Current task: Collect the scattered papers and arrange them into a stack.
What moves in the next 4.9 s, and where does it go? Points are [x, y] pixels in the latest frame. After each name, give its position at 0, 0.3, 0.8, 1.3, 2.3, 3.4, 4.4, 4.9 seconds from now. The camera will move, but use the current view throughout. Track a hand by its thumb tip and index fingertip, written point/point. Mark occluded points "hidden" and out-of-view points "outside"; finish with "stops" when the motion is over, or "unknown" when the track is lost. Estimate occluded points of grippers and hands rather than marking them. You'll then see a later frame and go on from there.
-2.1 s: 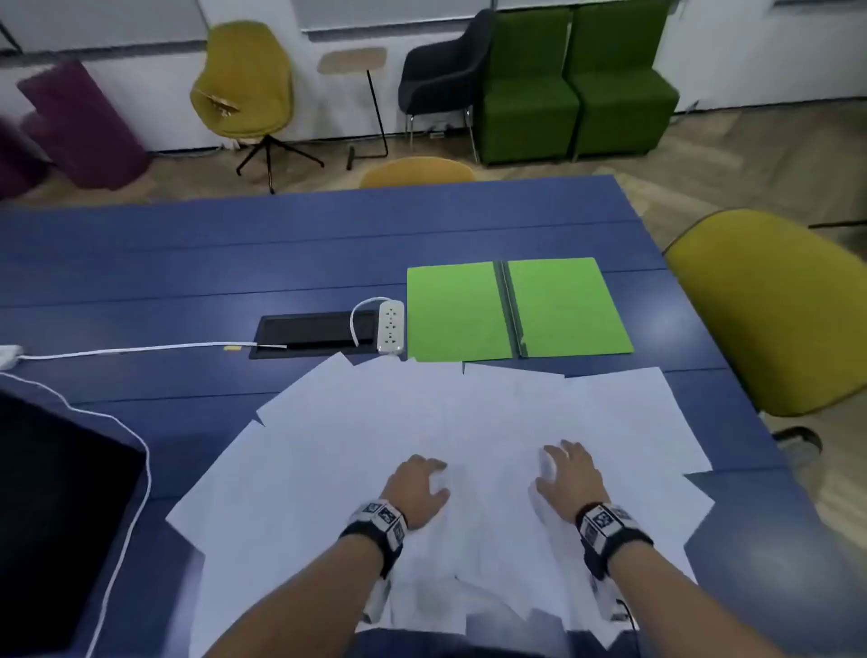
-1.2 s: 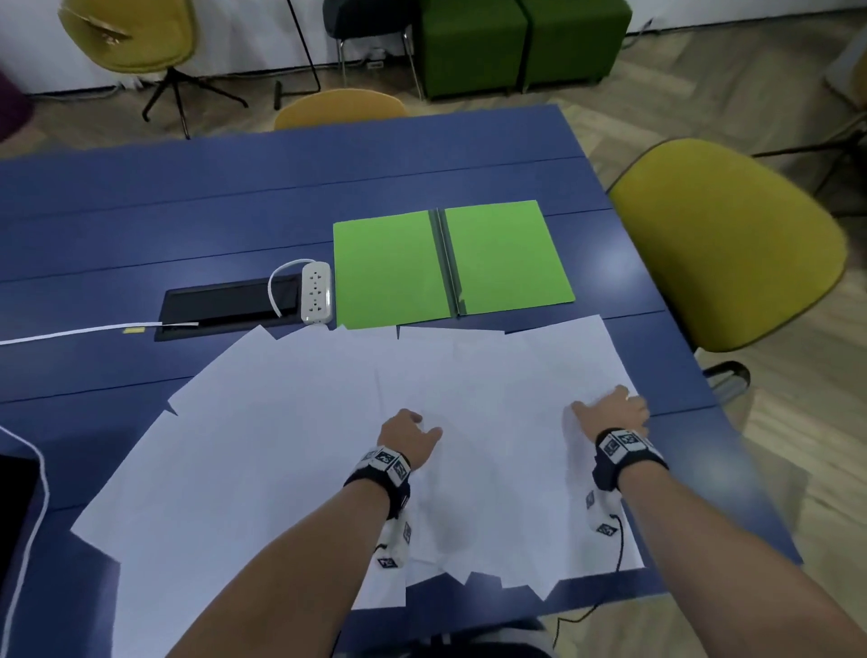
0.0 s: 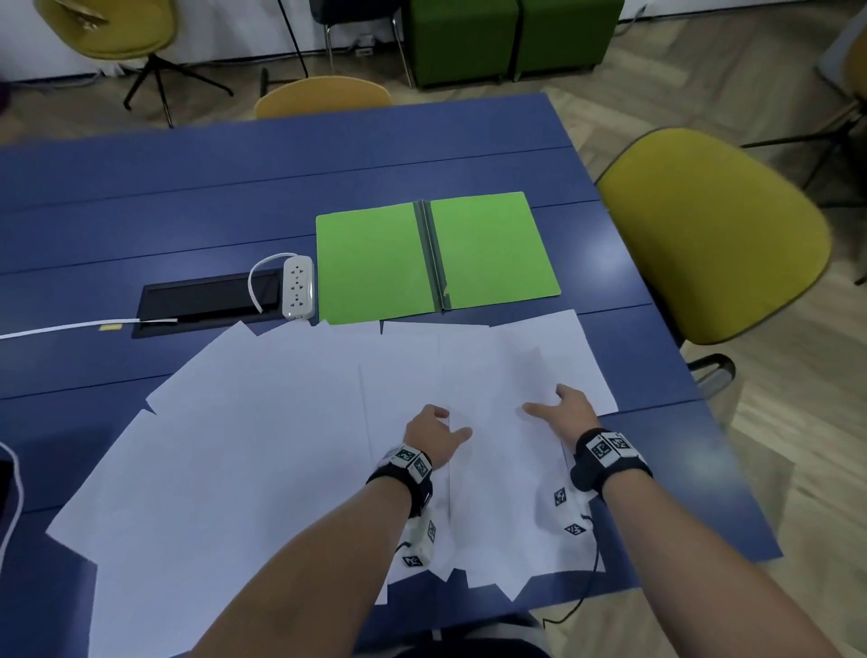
stack of white paper sheets: [504, 454] [504, 425] [504, 417] [504, 408] [515, 327] [452, 333] [432, 316] [437, 331]
left hand: [469, 428]/[445, 416] [471, 421]/[441, 400] [465, 424]/[437, 391] [454, 448]/[431, 386] [464, 411]/[437, 377] [387, 329]/[380, 314] [362, 304]/[349, 297] [373, 314]/[366, 309]
right hand: [524, 404]/[551, 387] [530, 388]/[537, 381] [542, 375]/[564, 388] [545, 349]/[571, 365] [592, 262]/[601, 256] [526, 284]/[524, 289] [488, 338]/[492, 318] [489, 320]/[496, 312]

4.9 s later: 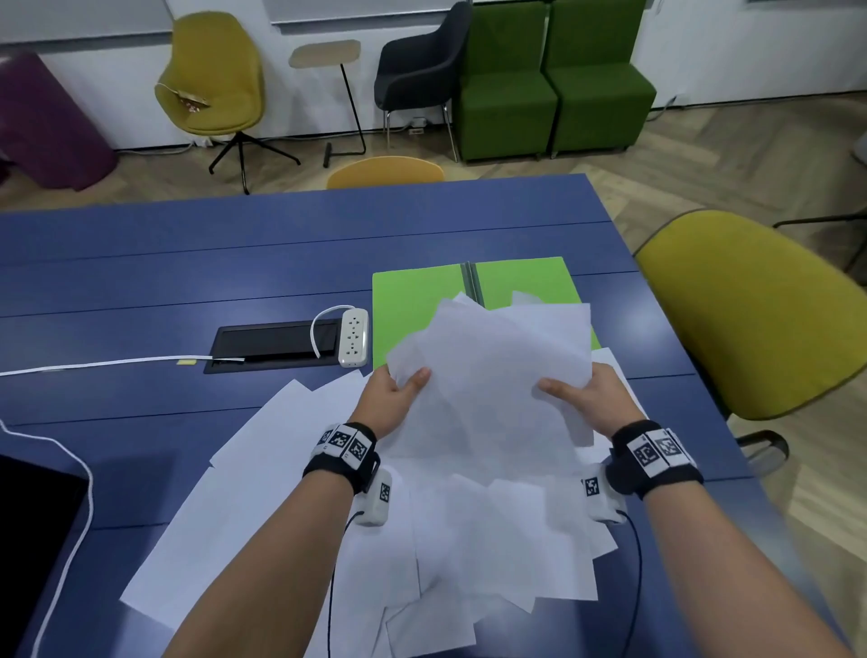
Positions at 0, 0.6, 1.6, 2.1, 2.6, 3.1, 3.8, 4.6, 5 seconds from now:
stack of white paper sheets: [492, 387] [474, 369] [464, 367] [461, 382] [467, 402] [458, 385] [462, 346] [463, 379] [461, 365]
left hand: [433, 367]/[425, 362] [407, 347]/[402, 341] [413, 389]/[400, 367] [416, 402]/[404, 405] [417, 407]/[408, 406] [411, 386]/[391, 374] [397, 356]/[398, 347] [426, 380]/[414, 364] [423, 365]/[418, 364]
right hand: [540, 380]/[546, 373] [534, 384]/[536, 366] [533, 356]/[532, 351] [544, 314]/[539, 324] [540, 306]/[551, 321] [526, 313]/[545, 352] [507, 367]/[508, 348] [498, 378]/[504, 367] [488, 369]/[494, 360]

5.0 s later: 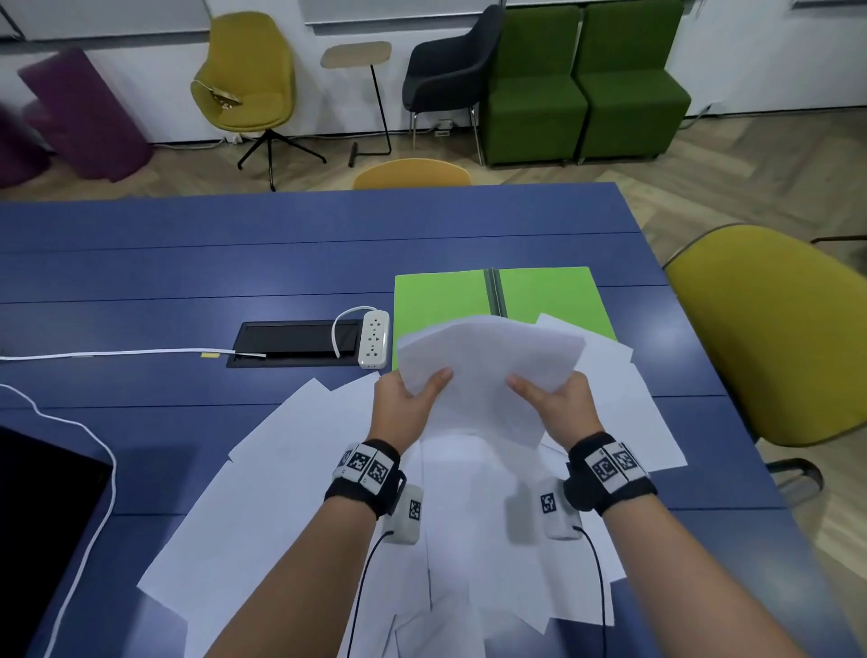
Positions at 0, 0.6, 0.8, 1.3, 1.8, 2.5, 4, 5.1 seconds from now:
stack of white paper sheets: [485, 376] [484, 389] [478, 387] [482, 389] [486, 391] [478, 435] [513, 421] [526, 409]
creased white paper sheets: [623, 414] [623, 414] [623, 414] [623, 414] [623, 414] [601, 409] [594, 386] [581, 354]
left hand: [447, 374]/[441, 372] [453, 395]/[440, 385] [457, 383]/[443, 381] [450, 394]/[439, 389] [454, 402]/[445, 399] [455, 413]/[445, 415] [492, 395]/[480, 401] [501, 382]/[482, 384]
right hand: [512, 381]/[518, 373] [512, 394]/[518, 381] [504, 388]/[510, 386] [505, 398]/[511, 384] [509, 403]/[514, 393] [603, 432]/[634, 435] [601, 404]/[612, 418] [577, 396]/[591, 384]

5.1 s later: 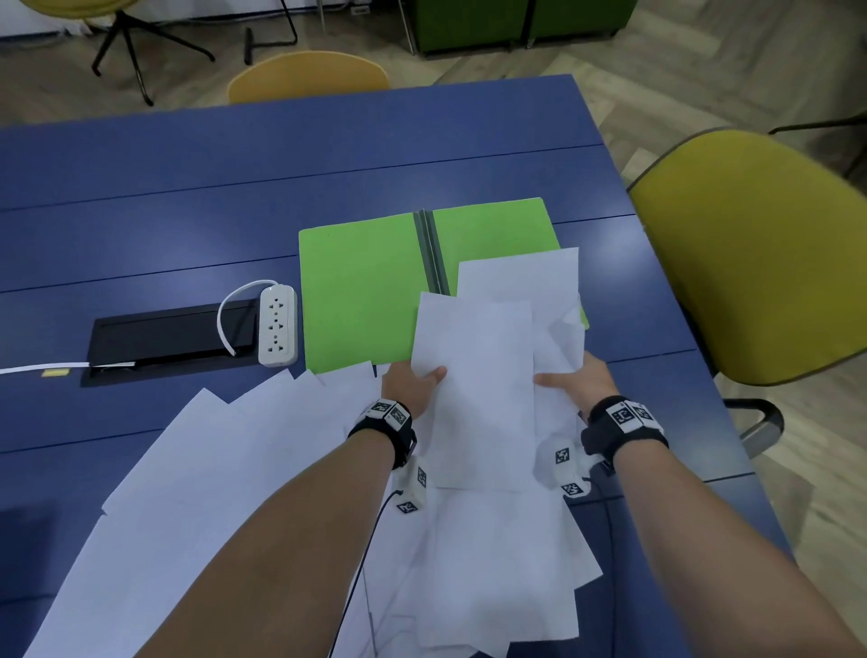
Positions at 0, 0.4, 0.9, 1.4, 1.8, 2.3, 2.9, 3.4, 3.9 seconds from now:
stack of white paper sheets: [474, 393] [472, 396] [446, 411] [423, 428] [401, 451] [421, 432] [412, 343] [412, 377] [398, 390]
creased white paper sheets: [535, 326] [538, 285] [581, 150] [465, 290] [439, 435] hidden hidden hidden hidden
white paper sheet: hidden hidden hidden hidden [502, 454] [481, 436] [466, 541] hidden hidden
left hand: [442, 366]/[421, 366] [437, 373]/[424, 372] [414, 409]/[403, 405] [385, 410]/[384, 414] [353, 411]/[378, 415] [385, 441]/[377, 431] [365, 376]/[345, 353] [364, 388]/[349, 377] [358, 384]/[345, 377]
right hand: [533, 380]/[549, 360] [562, 349]/[574, 340] [592, 259]/[615, 240] [501, 339]/[517, 312] [478, 455]/[488, 427] [492, 421]/[517, 436] [472, 365]/[482, 344] [455, 379]/[462, 363] [434, 382]/[442, 366]

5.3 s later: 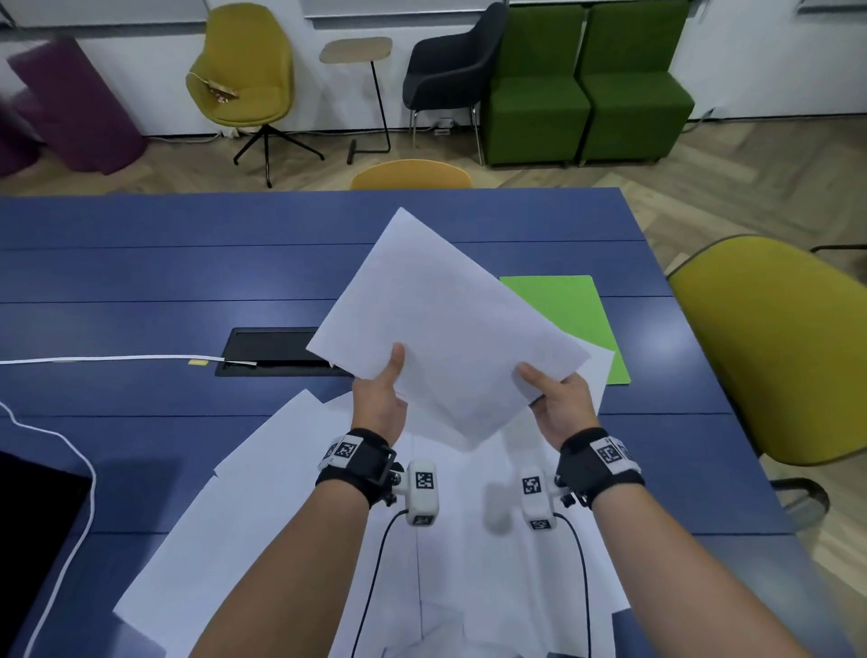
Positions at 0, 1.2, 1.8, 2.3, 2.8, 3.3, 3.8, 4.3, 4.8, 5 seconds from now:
stack of white paper sheets: [447, 330] [471, 393] [470, 404] [458, 396] [459, 383] [461, 390] [468, 406] [459, 425] [450, 485] [448, 467]
white paper sheet: [580, 380] [580, 380] [580, 380] [580, 380] [580, 380] [580, 380] [580, 380] [580, 380] [580, 380] [543, 347]
left hand: [403, 342]/[398, 341] [417, 400]/[407, 402] [417, 414]/[390, 384] [403, 395]/[394, 382] [425, 377]/[415, 384] [427, 405]/[417, 395] [440, 419]/[427, 408] [432, 413]/[423, 409] [426, 458]/[415, 459] [424, 442]/[412, 445]
right hand: [520, 369]/[524, 352] [522, 405]/[527, 402] [522, 406]/[529, 398] [515, 387]/[524, 398] [505, 366]/[515, 359] [491, 405]/[497, 397] [490, 420]/[496, 405] [496, 417]/[507, 412] [586, 445]/[607, 441] [586, 426]/[602, 438]

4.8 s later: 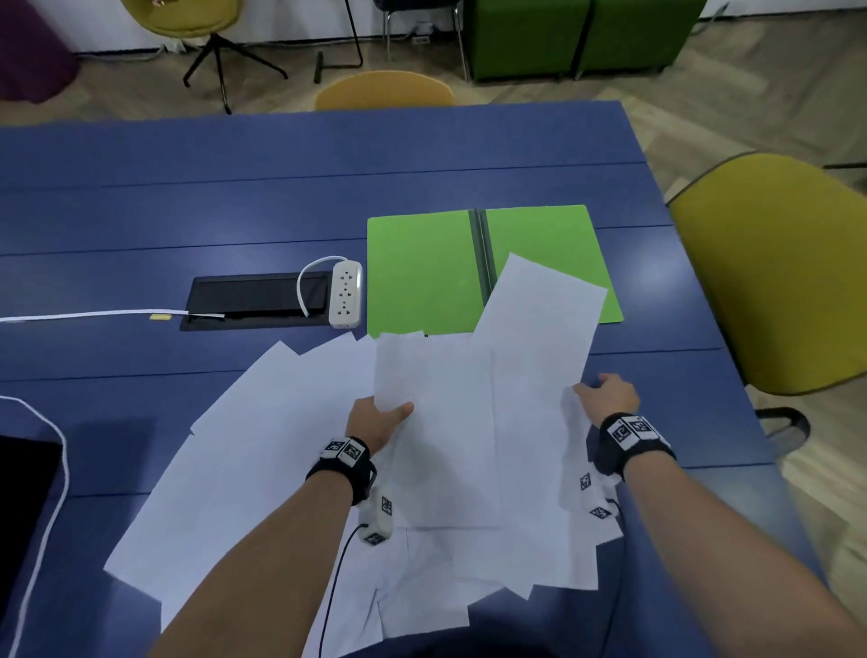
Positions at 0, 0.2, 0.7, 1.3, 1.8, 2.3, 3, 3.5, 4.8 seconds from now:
stack of white paper sheets: [436, 431] [433, 414] [441, 406] [443, 409] [447, 409] [455, 407] [447, 416] [455, 419] [460, 316]
white paper sheet: [538, 332] [531, 306] [503, 252] [490, 249] [496, 247] [503, 256] [500, 200] [457, 302] hidden
left hand: [411, 407]/[400, 407] [408, 390]/[396, 393] [415, 379]/[402, 385] [416, 383]/[405, 387] [420, 390]/[407, 397] [426, 394]/[414, 399] [404, 390]/[409, 397] [420, 407]/[419, 405] [404, 319]/[403, 311]
right hand: [575, 386]/[596, 381] [575, 367]/[591, 378] [530, 354]/[542, 360] [515, 350]/[522, 347] [537, 316]/[541, 313] [564, 259]/[551, 251] [523, 290]/[526, 285] [504, 366]/[506, 363] [493, 332]/[503, 307]

